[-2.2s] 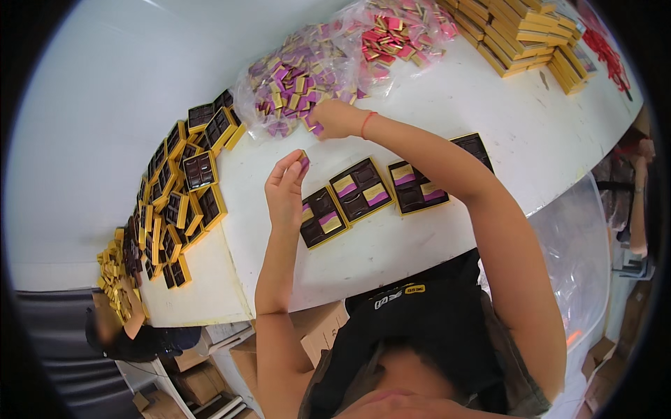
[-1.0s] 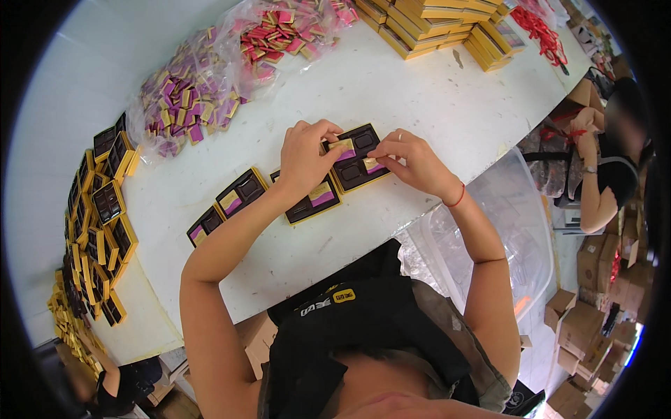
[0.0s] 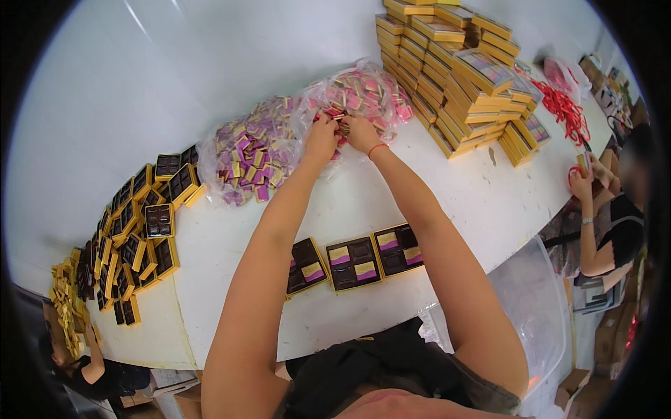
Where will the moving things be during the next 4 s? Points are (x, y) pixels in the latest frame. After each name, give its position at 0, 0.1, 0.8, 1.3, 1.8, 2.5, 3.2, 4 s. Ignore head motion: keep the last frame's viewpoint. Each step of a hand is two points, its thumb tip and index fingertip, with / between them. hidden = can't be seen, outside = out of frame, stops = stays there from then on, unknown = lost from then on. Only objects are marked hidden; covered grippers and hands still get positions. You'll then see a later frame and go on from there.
pink and gold chocolate: hidden hidden (271, 239) (252, 282) (252, 289) (259, 297) (260, 297) (253, 298)
pink and gold chocolate: hidden hidden (274, 233) (252, 284) (252, 267) (261, 276) stops
left hand: (338, 138)/(337, 130) (337, 139)/(335, 131) (270, 231)/(276, 231) (257, 278)/(261, 272) (258, 293)/(259, 284) (255, 295)/(252, 297) (257, 301)/(267, 285) (294, 302)/(288, 287)
right hand: (349, 132)/(343, 122) (348, 134)/(343, 126) (297, 210)/(293, 207) (263, 279)/(255, 269) (269, 265)/(270, 257) (275, 271)/(272, 267) (275, 271)/(275, 268) (302, 294)/(286, 269)

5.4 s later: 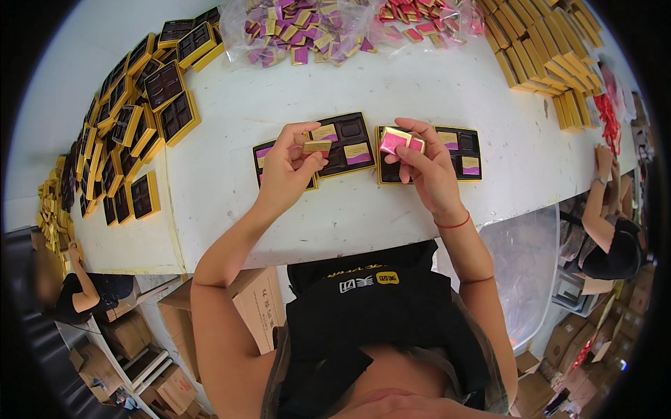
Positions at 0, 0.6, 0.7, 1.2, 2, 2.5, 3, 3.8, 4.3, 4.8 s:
pink and gold chocolate: (317, 149) (335, 157) (334, 158) hidden hidden hidden (332, 155) stops
pink and gold chocolate: (395, 141) (372, 135) (363, 137) (347, 145) (349, 124) stops
pink and gold chocolate: (415, 146) (400, 136) (395, 140) (399, 130) (405, 116) (411, 115) (410, 106) (409, 90) (401, 160) (398, 165)
pink and gold chocolate: hidden hidden hidden hidden hidden hidden hidden hidden (456, 127) (427, 141)
left hand: (318, 152)/(319, 135) (331, 169)/(330, 155) (330, 172)/(330, 155) (335, 160)/(340, 151) (350, 137)/(350, 117) (364, 168)/(356, 114) (359, 132)/(355, 114) (390, 115)/(387, 96) (402, 162)/(403, 155) (390, 184)/(402, 164)
right hand: (401, 145)/(395, 125) (381, 144)/(377, 129) (375, 147)/(374, 130) (358, 177)/(345, 171) (416, 113)/(400, 103) (427, 109)/(404, 101) (411, 17)/(415, 30) (427, 94)/(414, 91) (476, 102)/(435, 92) (425, 138)/(427, 137)

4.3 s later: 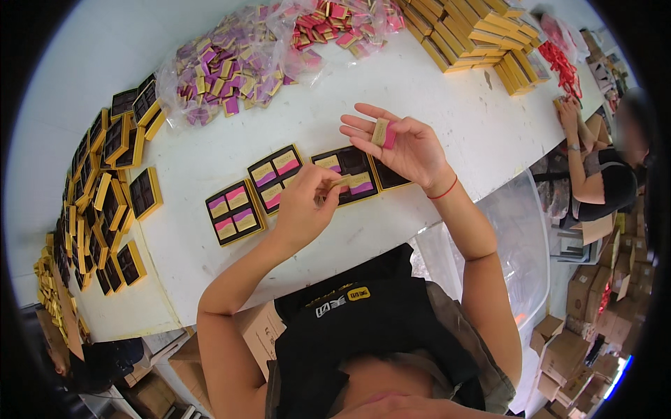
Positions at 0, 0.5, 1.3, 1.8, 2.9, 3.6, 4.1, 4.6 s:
pink and gold chocolate: (384, 134) (362, 156) (354, 160) stops
pink and gold chocolate: hidden hidden hidden (335, 41) (373, 163) (386, 171) (396, 175) (396, 175)
pink and gold chocolate: hidden hidden hidden (374, 52) (405, 148) (412, 149) stops
left hand: (340, 185)/(338, 178) (338, 207)/(342, 186) (321, 65)/(324, 55) (333, 43)/(330, 39) (366, 165)/(370, 146) (388, 200)/(400, 156) (350, 216)/(359, 183) (314, 235)/(318, 208)
right hand: (397, 103)/(356, 107) (359, 153)/(362, 152) (352, 54)/(341, 46) (383, 56)/(375, 53) (408, 146)/(401, 143) (492, 210)/(501, 206) (448, 203)/(449, 214) (468, 221)/(473, 218)

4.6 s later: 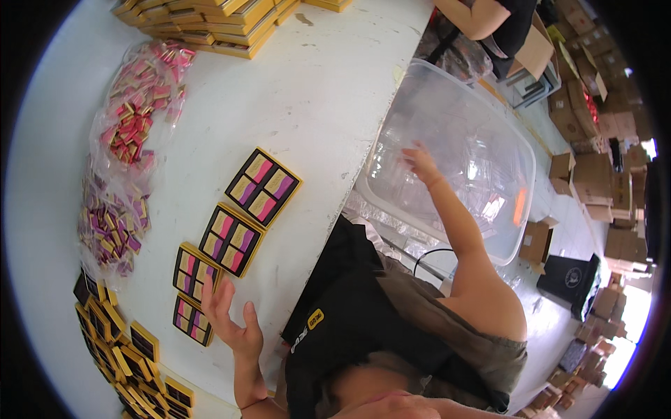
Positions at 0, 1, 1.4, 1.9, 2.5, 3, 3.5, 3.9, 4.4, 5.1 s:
gold box with dark four-cell tray: (197, 274) (197, 274) (197, 274) (197, 274) (197, 274) (197, 274) (197, 274) (198, 274) (193, 272) (176, 283)
pink and gold chocolate: (187, 263) (187, 263) (187, 263) (187, 263) (187, 263) (187, 263) (187, 263) (187, 263) (182, 264) (168, 272)
clear plastic lid: hidden (188, 322) (191, 326) (185, 345) (187, 324) (195, 316) (187, 327) stops
clear plastic lid: hidden hidden hidden (198, 271) (212, 252) (210, 256) (206, 270) (193, 278) (191, 273) (175, 284)
clear plastic lid: hidden (190, 221) (206, 193) (233, 249) (250, 240) (250, 242) (230, 235) (247, 173) (260, 182) (226, 307)
clear plastic lid: hidden hidden (228, 203) (248, 253) (261, 245) (263, 245) (246, 240) (271, 183) (282, 188) (266, 290)
left hand: (245, 302)/(228, 284) (224, 331)/(169, 315) (238, 337)/(201, 308) (209, 353)/(182, 334) (200, 325)/(165, 324) (228, 326)/(178, 306) (275, 321)/(223, 293) (232, 287)/(179, 268) (221, 286)/(171, 259) (291, 333)/(171, 261)
right hand: (404, 150)/(408, 141) (209, 248)/(206, 208) (231, 229)/(227, 185) (253, 277)/(229, 232) (265, 269)/(249, 225) (267, 272)/(251, 230) (251, 264)/(241, 230) (273, 209)/(269, 177) (282, 220)/(275, 189) (284, 287)/(254, 290)

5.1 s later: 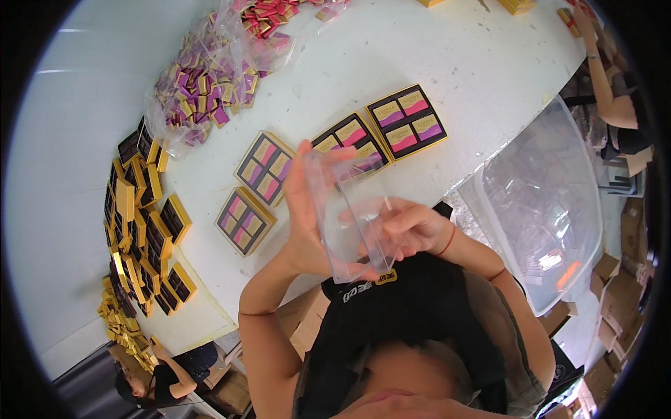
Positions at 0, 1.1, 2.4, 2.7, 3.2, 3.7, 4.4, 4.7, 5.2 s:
gold box with dark four-cell tray: (244, 221) (244, 221) (244, 221) (244, 221) (244, 221) (244, 217) (358, 150) (451, 65) outside
gold box with dark four-cell tray: (267, 168) (267, 168) (267, 168) (267, 168) (335, 147) (363, 145) (390, 137) (457, 83) outside
gold box with dark four-cell tray: (348, 149) (352, 145) (353, 154) (365, 141) hidden hidden (377, 148) (441, 97) hidden
gold box with dark four-cell tray: (407, 123) (401, 122) (399, 120) (407, 105) hidden hidden (384, 143) (448, 90) hidden
clear plastic lid: (242, 221) (242, 221) (242, 221) (242, 221) (242, 221) (243, 217) (357, 150) (452, 61) outside
clear plastic lid: (265, 168) (265, 168) (265, 168) (265, 168) (336, 144) (364, 145) hidden hidden hidden
clear plastic lid: (338, 215) (346, 145) (353, 154) (365, 141) hidden hidden hidden hidden hidden
clear plastic lid: (369, 218) (401, 119) (400, 119) (412, 103) hidden hidden hidden hidden hidden
left hand: (377, 273)/(302, 136) (363, 172)/(350, 108) (369, 184)/(358, 126) (386, 187)/(341, 107) (356, 190)/(322, 115) (265, 236)/(222, 197) (296, 158)/(319, 127) (426, 56)/(441, 61) outside
right hand: (393, 224)/(353, 213) (421, 149)/(384, 96) (419, 144)/(383, 89) (425, 142)/(389, 69) (412, 147)/(379, 60) (386, 159)/(391, 108) (417, 171)/(398, 118) (490, 84)/(471, 58) outside

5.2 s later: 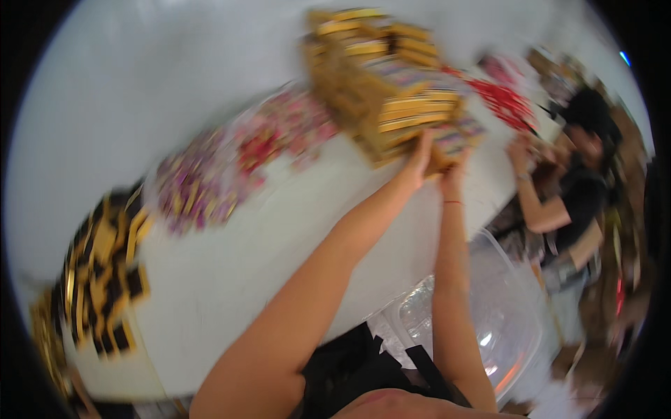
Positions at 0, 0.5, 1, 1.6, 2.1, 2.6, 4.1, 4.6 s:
clear plastic lid: hidden (258, 343) (330, 253) (353, 233) stops
gold box with dark four-cell tray: hidden (137, 283) (137, 283) (248, 257) (264, 262) (275, 253) hidden (289, 260)
gold box with dark four-cell tray: hidden hidden hidden (196, 270) (206, 276) (227, 279) (250, 290) (250, 290)
gold box with dark four-cell tray: hidden (114, 290) (121, 282) (208, 295) (164, 292) (166, 294) (208, 304) (220, 306)
gold box with dark four-cell tray: hidden (97, 291) (97, 291) (97, 291) (145, 309) (154, 314) stops
left hand: (431, 134)/(441, 141) (170, 288)/(167, 279) (128, 274)/(111, 278) (215, 300)/(188, 276) (164, 294)/(153, 275) (240, 305)/(214, 270) (218, 322)/(199, 287) (170, 320)/(149, 304)
right hand: (467, 149)/(453, 140) (299, 365)/(257, 338) (329, 268)/(327, 228) (257, 295)/(222, 252) (275, 286)/(250, 248) (295, 274)/(273, 236) unknown

